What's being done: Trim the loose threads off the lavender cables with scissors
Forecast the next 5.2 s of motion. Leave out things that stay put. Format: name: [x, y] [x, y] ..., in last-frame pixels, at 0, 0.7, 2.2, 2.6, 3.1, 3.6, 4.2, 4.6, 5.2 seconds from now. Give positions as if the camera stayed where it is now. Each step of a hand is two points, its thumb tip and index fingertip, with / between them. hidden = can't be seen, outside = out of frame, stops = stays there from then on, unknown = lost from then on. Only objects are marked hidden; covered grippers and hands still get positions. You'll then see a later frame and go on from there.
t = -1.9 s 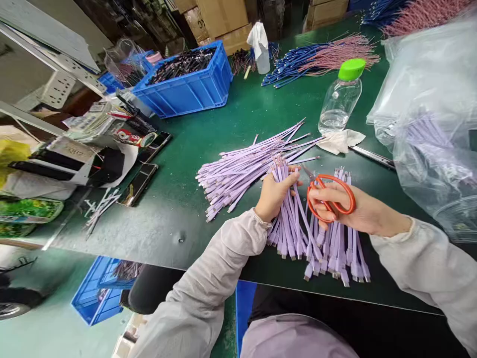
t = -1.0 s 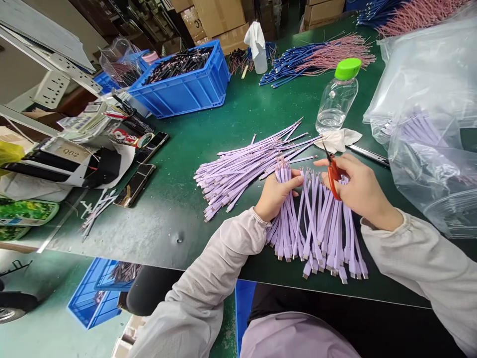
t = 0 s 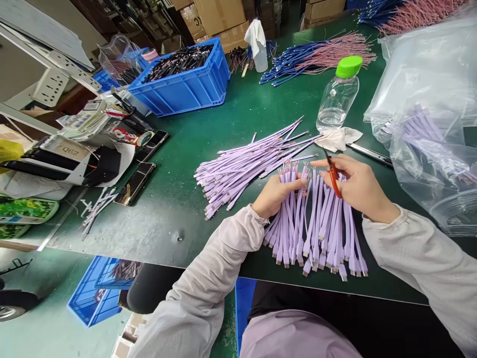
red-handled scissors: [332, 172] [336, 165] [366, 150] [338, 169] [334, 172] [330, 170] [332, 170] [332, 172] [331, 175]
single lavender cable: hidden [292, 213] [320, 197] [311, 208] stops
left hand: [312, 181]/[305, 181] [316, 180]/[311, 184] [306, 179]/[311, 176] [312, 180]/[305, 178] [310, 180]/[307, 178] [301, 173]/[300, 169] [298, 174]/[299, 170] [292, 173]/[296, 167] [292, 174]/[297, 168]
right hand: [322, 173]/[313, 166] [314, 176]/[312, 179] [345, 154]/[350, 163] [331, 170]/[319, 160] [328, 173]/[320, 161] [338, 172]/[335, 167] [337, 173]/[336, 167] [340, 173]/[336, 167] [339, 175]/[335, 171]

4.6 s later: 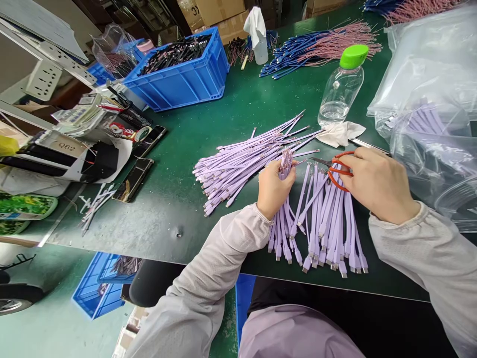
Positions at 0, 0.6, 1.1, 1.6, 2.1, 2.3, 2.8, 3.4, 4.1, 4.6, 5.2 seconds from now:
red-handled scissors: [334, 168] [332, 171] [332, 169] [331, 172] [334, 166] [327, 175] [330, 172] [325, 170] [324, 170] [327, 171] [329, 174]
left hand: [293, 169]/[297, 163] [292, 170]/[297, 164] [293, 169]/[297, 164] [292, 170]/[297, 164] [304, 174]/[304, 171] [309, 174]/[305, 176] [312, 172]/[305, 175] [305, 170]/[300, 173] [305, 170]/[301, 169] [303, 170]/[304, 170] [307, 171]/[305, 175]
right hand: [342, 169]/[338, 162] [341, 171]/[336, 167] [340, 170]/[338, 163] [340, 173]/[339, 170] [331, 168]/[324, 160] [322, 174]/[312, 165] [323, 174]/[313, 167] [333, 169]/[327, 167] [331, 173]/[321, 165] [332, 172]/[327, 170] [324, 173]/[314, 161]

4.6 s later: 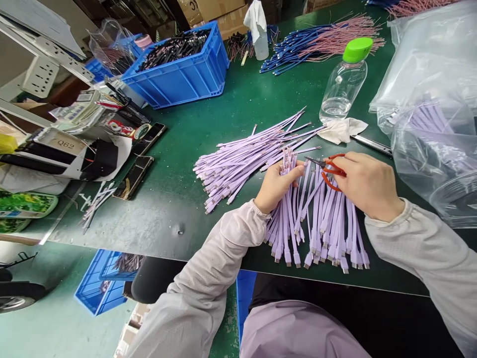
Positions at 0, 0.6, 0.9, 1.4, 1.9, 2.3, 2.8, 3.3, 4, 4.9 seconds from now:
red-handled scissors: [329, 168] [331, 170] [335, 169] [329, 172] [326, 174] [331, 171] [331, 167] [340, 167] [347, 165] [343, 166]
bunch of lavender cables: [285, 208] [287, 209] [286, 210] [287, 210] [287, 211] [290, 213] [288, 208] [296, 208] stops
left hand: [305, 167]/[306, 167] [309, 168]/[306, 172] [309, 168]/[305, 168] [311, 167]/[306, 171] [313, 175]/[308, 173] [320, 179]/[314, 178] [305, 174]/[306, 176] [311, 174]/[305, 174] [313, 173]/[307, 176] [313, 173]/[311, 174]
right hand: [334, 169]/[329, 167] [326, 170]/[316, 158] [329, 168]/[318, 154] [322, 173]/[312, 161] [320, 173]/[311, 166] [321, 171]/[319, 171] [328, 170]/[332, 174] [326, 167]/[317, 148] [334, 161]/[324, 156] [333, 163]/[322, 154]

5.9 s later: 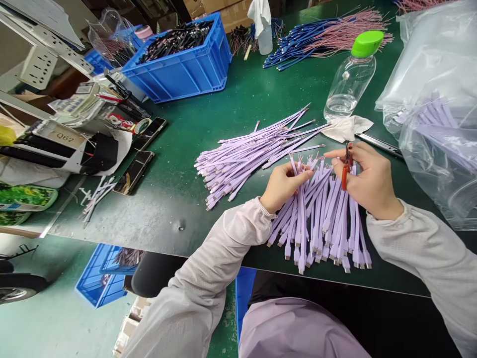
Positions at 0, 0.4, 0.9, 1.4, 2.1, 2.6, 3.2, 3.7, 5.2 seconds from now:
red-handled scissors: [347, 165] [348, 163] [347, 158] [347, 156] [347, 156] [346, 157] [333, 160] [331, 164] [330, 167]
left hand: [316, 172]/[310, 173] [315, 170]/[311, 170] [324, 174]/[315, 176] [319, 170]/[316, 172] [321, 172]/[314, 176] [318, 169]/[315, 172] [309, 161]/[313, 164] [309, 165]/[308, 164] [306, 166]/[307, 166]
right hand: [337, 161]/[325, 157] [336, 161]/[327, 158] [322, 166]/[324, 165] [322, 167]/[315, 158] [323, 163]/[323, 164] [324, 163]/[325, 164] [341, 163]/[336, 155] [335, 169]/[334, 160] [336, 169]/[332, 164]

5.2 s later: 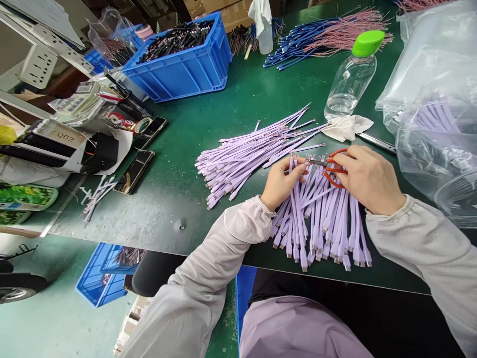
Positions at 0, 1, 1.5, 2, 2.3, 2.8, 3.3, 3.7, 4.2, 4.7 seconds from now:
red-handled scissors: [330, 166] [331, 163] [331, 161] [330, 162] [331, 161] [330, 163] [337, 159] stops
left hand: [307, 165]/[307, 165] [308, 161]/[304, 165] [311, 161]/[307, 167] [310, 160]/[307, 166] [310, 161]/[308, 167] [313, 161]/[310, 167] [318, 168]/[316, 167] [314, 165]/[313, 165] stops
right hand: [336, 168]/[332, 163] [336, 165]/[333, 159] [333, 164]/[333, 155] [332, 165]/[329, 154] [334, 164]/[333, 155] [335, 163]/[335, 160] [334, 161]/[329, 153] [343, 163]/[334, 155] [341, 162]/[335, 154] [341, 159]/[337, 154]

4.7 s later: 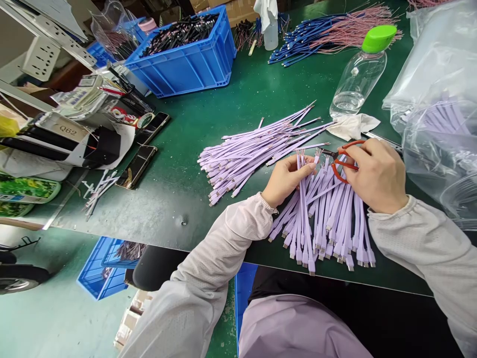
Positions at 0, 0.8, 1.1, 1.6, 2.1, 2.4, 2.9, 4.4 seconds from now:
red-handled scissors: [341, 160] [348, 156] [350, 154] [341, 166] [340, 160] [339, 160] [339, 161] [349, 156]
left hand: [320, 164]/[317, 164] [320, 170]/[316, 160] [324, 172]/[313, 176] [317, 170]/[309, 168] [318, 165]/[309, 165] [316, 164]/[313, 167] [319, 164]/[312, 166] [318, 167]/[315, 161]
right hand: [346, 158]/[342, 153] [335, 159]/[332, 150] [339, 158]/[336, 151] [334, 167]/[327, 162] [346, 160]/[338, 151] [346, 158]/[341, 152] [344, 157]/[340, 155] [348, 157]/[342, 156]

